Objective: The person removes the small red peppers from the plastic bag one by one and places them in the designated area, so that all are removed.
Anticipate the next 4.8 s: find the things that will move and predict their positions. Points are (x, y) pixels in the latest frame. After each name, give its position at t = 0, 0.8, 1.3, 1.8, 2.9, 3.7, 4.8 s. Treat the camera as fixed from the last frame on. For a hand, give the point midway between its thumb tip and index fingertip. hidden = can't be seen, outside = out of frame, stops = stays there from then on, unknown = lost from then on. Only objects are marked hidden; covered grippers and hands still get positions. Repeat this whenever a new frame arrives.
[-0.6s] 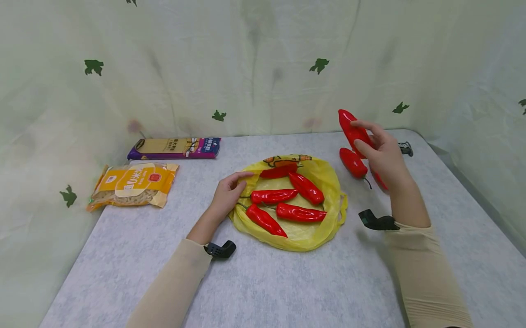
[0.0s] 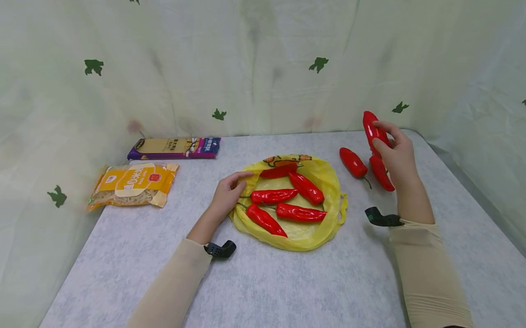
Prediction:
red pepper: (375, 133) (388, 146) (389, 155) (384, 159) (380, 163) hidden (383, 164)
right hand: (365, 128) (379, 138) (381, 149) (377, 156) (380, 151) (364, 142) (328, 159)

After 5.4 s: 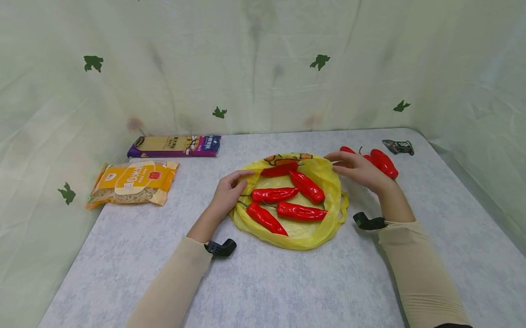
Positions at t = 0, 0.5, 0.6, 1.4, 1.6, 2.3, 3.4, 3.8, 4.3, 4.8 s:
left hand: (243, 177) (243, 176) (243, 176) (243, 176) (242, 176) (243, 175) (236, 164) (245, 163) (271, 182) (275, 192)
right hand: (319, 165) (316, 166) (315, 166) (312, 172) (311, 173) (307, 174) (302, 169) stops

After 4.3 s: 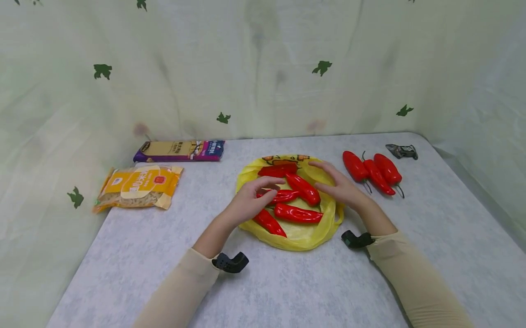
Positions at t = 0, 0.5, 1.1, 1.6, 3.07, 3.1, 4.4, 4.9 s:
left hand: (273, 186) (277, 196) (274, 198) (271, 198) (271, 201) (271, 201) (274, 195) (271, 191)

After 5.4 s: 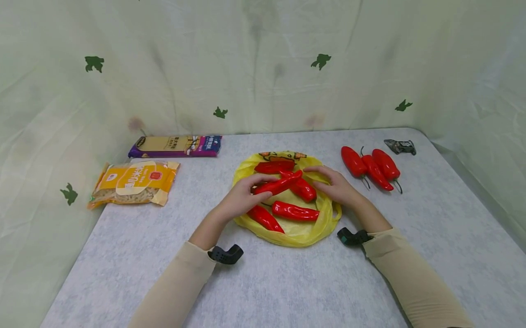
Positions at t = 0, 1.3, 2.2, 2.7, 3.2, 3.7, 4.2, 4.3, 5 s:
red pepper: (278, 185) (268, 172) (261, 167) (254, 162) (252, 163) (245, 160) (238, 159) (236, 158) (234, 161)
left hand: (268, 187) (257, 176) (249, 171) (243, 166) (241, 166) (233, 163) (226, 160) (225, 160) (222, 162)

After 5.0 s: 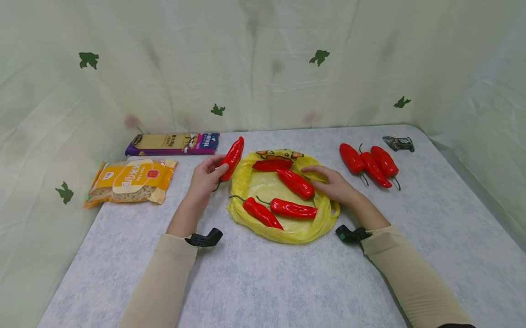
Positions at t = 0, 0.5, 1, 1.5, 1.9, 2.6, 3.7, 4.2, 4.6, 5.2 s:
red pepper: (232, 159) (227, 166) (222, 169) (214, 169) (217, 174) stops
left hand: (220, 160) (216, 166) (213, 168) (205, 167) (205, 165) (204, 153) (230, 158) (238, 164) (242, 167) (248, 171)

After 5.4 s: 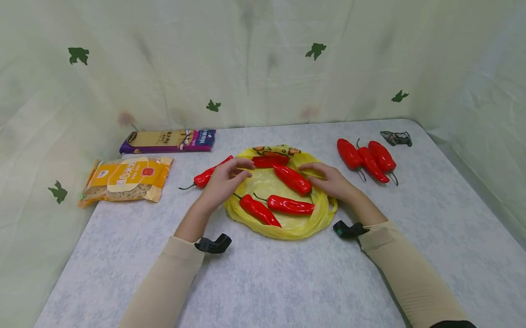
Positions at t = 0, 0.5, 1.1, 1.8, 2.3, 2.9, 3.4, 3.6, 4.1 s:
red pepper: (259, 210) (259, 210) (259, 210) (261, 210) (262, 211) (264, 205) (262, 194) (262, 192) (261, 185)
left hand: (244, 169) (249, 174) (255, 189) (256, 207) (253, 212) (253, 203) (254, 195) (253, 193) (250, 187)

